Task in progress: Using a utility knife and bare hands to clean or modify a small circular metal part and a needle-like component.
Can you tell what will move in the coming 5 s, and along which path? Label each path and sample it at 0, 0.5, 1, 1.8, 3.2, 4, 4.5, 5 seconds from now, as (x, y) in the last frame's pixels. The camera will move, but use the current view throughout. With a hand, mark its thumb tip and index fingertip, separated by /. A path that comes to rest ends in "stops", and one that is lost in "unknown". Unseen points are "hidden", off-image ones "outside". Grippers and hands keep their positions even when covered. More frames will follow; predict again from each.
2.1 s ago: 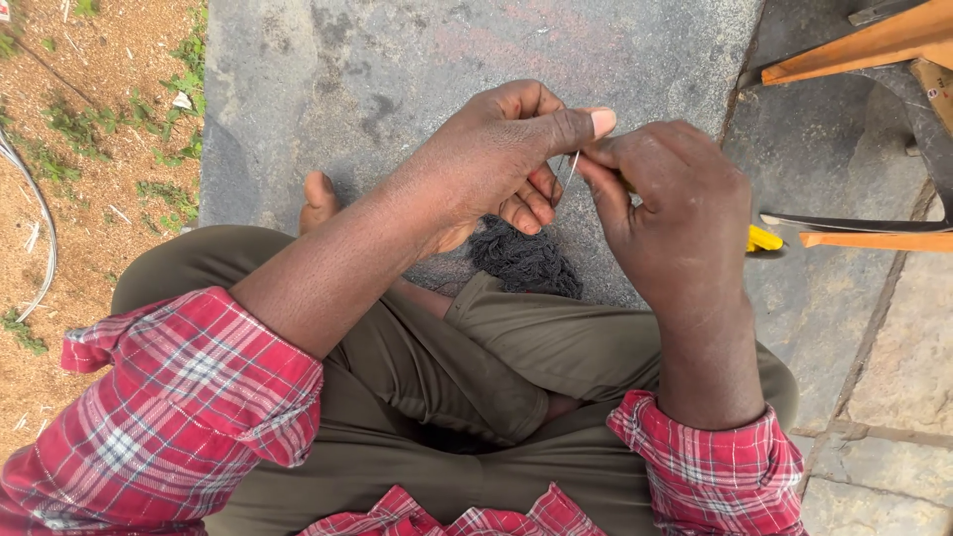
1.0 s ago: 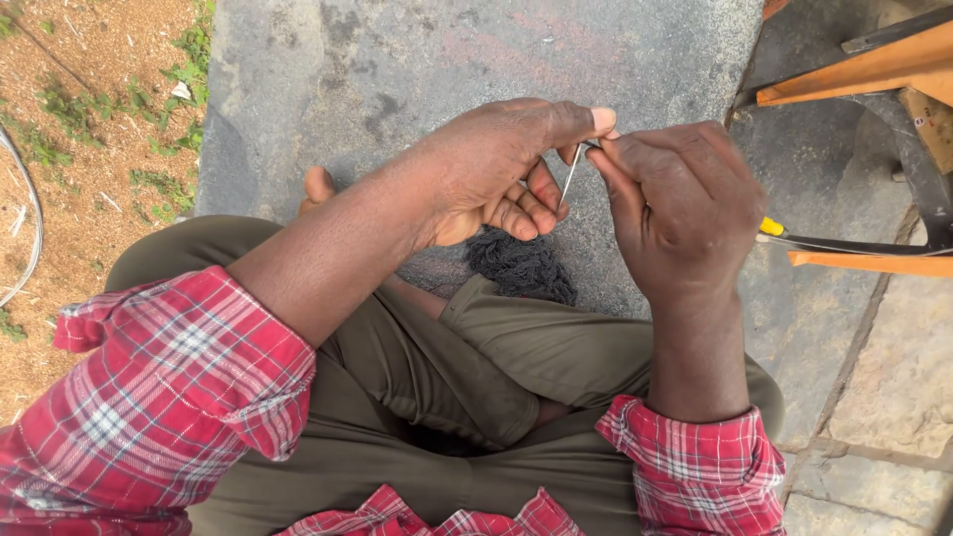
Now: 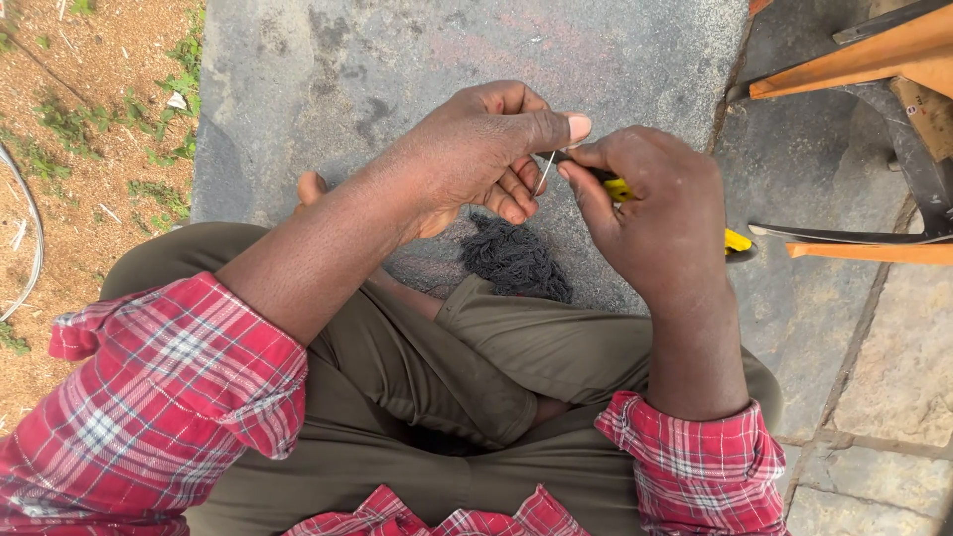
yellow utility knife: (643, 201) (649, 202) (665, 189) (663, 195) (666, 202) (662, 195) (650, 212) (643, 213)
left hand: (572, 123)/(552, 145) (581, 126)/(554, 150) (587, 118)/(573, 148) (570, 109)/(555, 143) stops
right hand: (564, 168)/(585, 162) (564, 172)/(582, 165) (580, 150)/(604, 154) (571, 156)/(591, 157) (570, 160)/(586, 159) (571, 159)/(589, 153) (566, 164)/(585, 161) (560, 168)/(576, 159)

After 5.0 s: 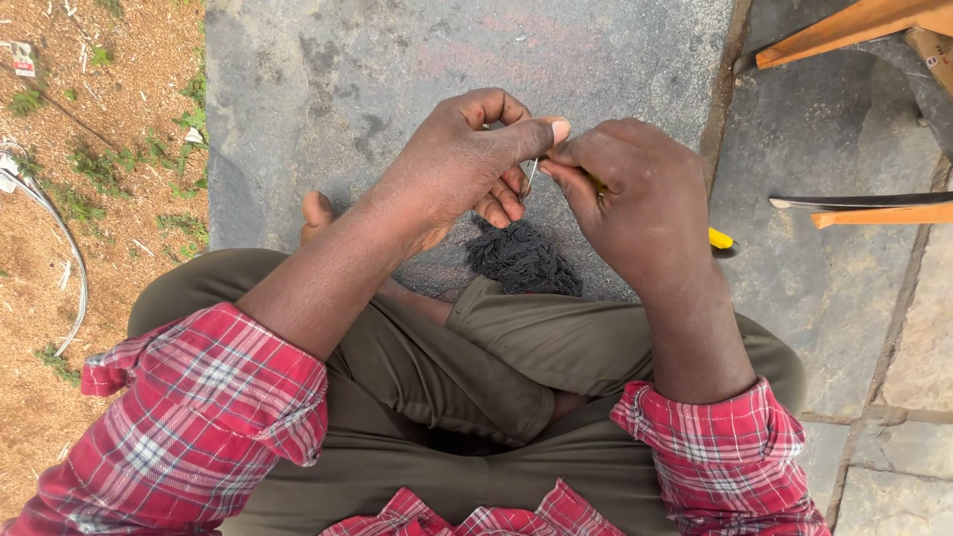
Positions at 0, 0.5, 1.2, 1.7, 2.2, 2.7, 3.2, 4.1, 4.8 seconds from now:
yellow utility knife: (631, 203) (634, 199) (629, 200) (623, 208) (621, 205) (628, 205) (636, 205) (623, 193) (623, 182)
right hand: (545, 166)/(560, 155) (551, 166)/(564, 156) (549, 162)/(565, 157) (540, 171)/(552, 163) (542, 162)/(557, 157) (545, 164)/(562, 159) (549, 167)/(567, 162) (550, 149)/(574, 151) (549, 144)/(571, 138)

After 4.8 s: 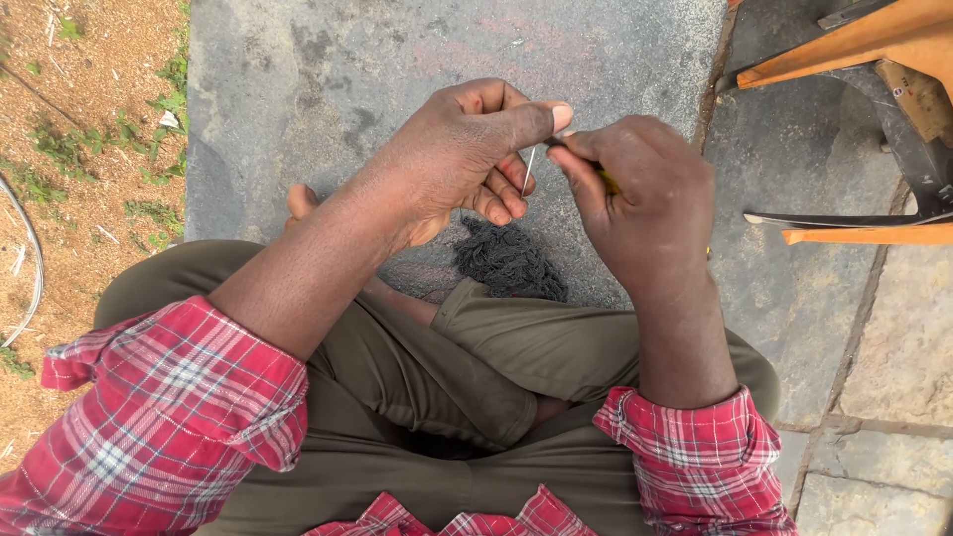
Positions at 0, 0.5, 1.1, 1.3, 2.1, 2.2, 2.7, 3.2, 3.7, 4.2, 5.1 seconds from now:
yellow utility knife: (622, 194) (628, 183) (638, 190) (660, 212) (626, 222) (641, 211) (608, 216) (656, 188) (608, 217) (604, 224) (650, 169)
thin metal ring: (529, 162) (524, 158) (523, 156) (510, 157) (541, 147) (535, 156) hidden hidden hidden (600, 156) (573, 142)
left hand: (553, 114)/(535, 140) (542, 103)/(534, 140) (540, 100)/(539, 138) (550, 120)/(524, 124) (529, 168)/(588, 90) (519, 164)/(575, 96) (538, 170)/(574, 108) (514, 149)/(563, 105) (537, 168)/(579, 126) (593, 224)/(637, 107) (574, 187)/(595, 102)
right hand: (550, 151)/(573, 146) (552, 147)/(573, 148) (542, 148)/(554, 146) (568, 182)/(574, 164) (559, 188)/(565, 176) (569, 169)/(581, 157) (541, 186)/(554, 183) (608, 146)/(617, 148) (588, 146)/(578, 144) (594, 147)/(582, 142) (602, 153)/(606, 138)

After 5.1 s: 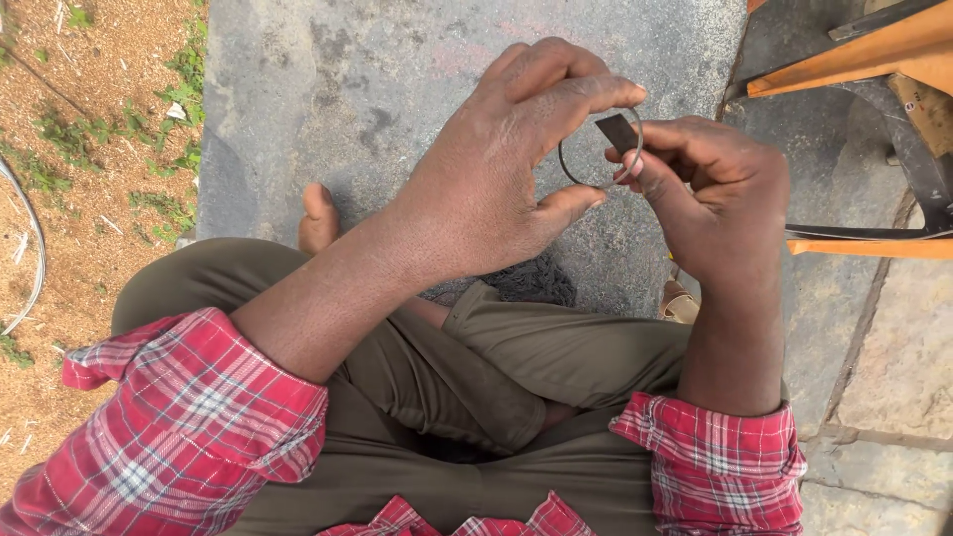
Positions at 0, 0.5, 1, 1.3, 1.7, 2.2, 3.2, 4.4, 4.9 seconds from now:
yellow utility knife: (673, 176) (671, 192) (700, 183) (662, 192) (665, 190) (693, 190) (677, 195) (720, 192) (730, 175)
thin metal ring: (600, 147) (615, 178) (610, 162) (607, 168) (613, 180) (613, 172) (612, 178) (580, 181) (575, 185)
left hand: (598, 192)/(627, 108) (611, 236)/(648, 137) (626, 221)/(632, 111) (625, 225)/(628, 126) (621, 232)/(651, 137) (621, 224)/(639, 129) (615, 237)/(644, 134) (582, 140)/(578, 173) (581, 145)/(573, 188)
right hand: (625, 158)/(629, 143) (589, 168)/(610, 146) (633, 144)/(665, 145) (601, 155)/(638, 163) (590, 179)/(623, 173) (614, 182)/(652, 162) (604, 176)/(624, 166) (633, 164)/(643, 166) (612, 176)/(619, 182)

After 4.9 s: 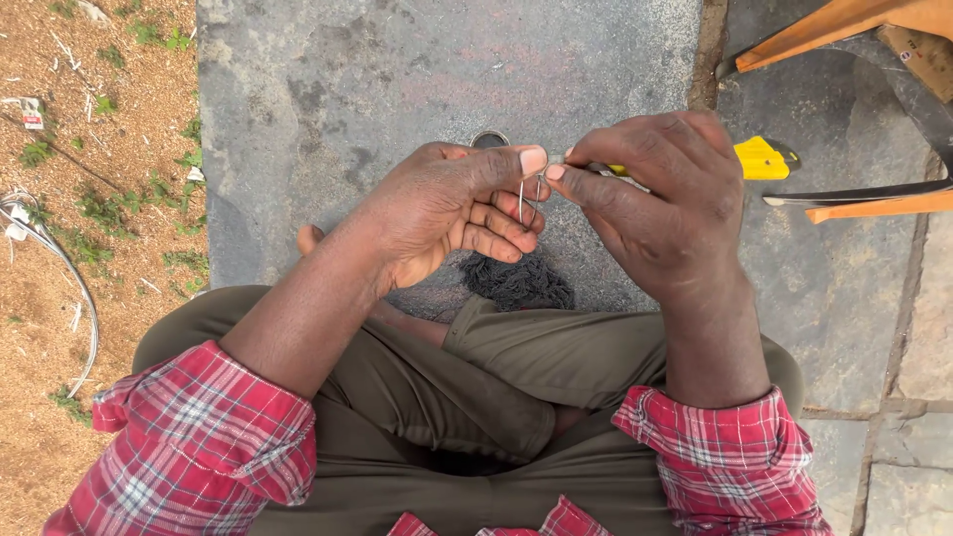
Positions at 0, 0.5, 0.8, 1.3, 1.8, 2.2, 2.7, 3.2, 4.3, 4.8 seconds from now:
yellow utility knife: (670, 164) (638, 171) (635, 176) (629, 199) (626, 200) (622, 204) (629, 192) (628, 202) (629, 199) (599, 243)
thin metal ring: (530, 194) (519, 188) (523, 189) (513, 189) (520, 189) (524, 187) (521, 196) (519, 192) (509, 187) (522, 175)
left hand: (525, 156)/(533, 197) (512, 149)/(517, 195) (528, 154)/(532, 194) (516, 152)/(518, 179) (535, 163)/(520, 185) (530, 167)/(524, 181) (532, 172)/(524, 191) (533, 168)/(520, 190) (519, 148)/(515, 172) (531, 181)/(534, 137)
right hand: (561, 181)/(564, 186) (562, 199)/(553, 191) (557, 188)/(553, 178) (547, 214)/(540, 198) (553, 198)/(548, 180) (558, 205)/(549, 193) (552, 188)/(579, 128) (548, 184)/(555, 167) (530, 189)/(545, 183) (552, 178)/(543, 186)

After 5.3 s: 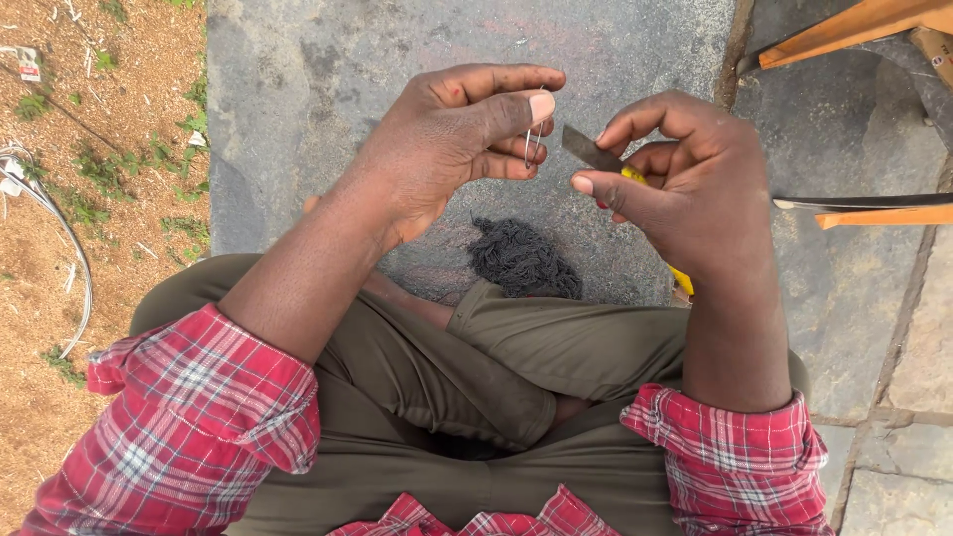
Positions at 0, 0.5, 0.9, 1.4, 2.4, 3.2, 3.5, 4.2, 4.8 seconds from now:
yellow utility knife: (643, 203) (655, 162) (643, 173) (636, 175) (626, 241) (665, 208) (654, 218) (682, 187) (653, 205)
thin metal ring: (533, 131) (543, 151) (551, 133) (561, 129) (579, 142) (568, 135) (582, 149) (563, 143) (562, 137)
left hand: (536, 106)/(552, 80) (555, 128)/(557, 118) (557, 141)/(564, 97) (552, 160)/(563, 94) (565, 201)/(587, 104) (561, 190)/(584, 96) (561, 203)/(588, 121) (552, 170)/(578, 105) (554, 180)/(579, 108)
right hand: (581, 182)/(610, 144) (578, 137)/(587, 128) (563, 152)/(579, 147) (566, 154)/(582, 145) (600, 187)/(594, 162) (592, 172)/(601, 151) (577, 201)/(584, 179) (594, 142)/(597, 122) (582, 171)/(583, 144)

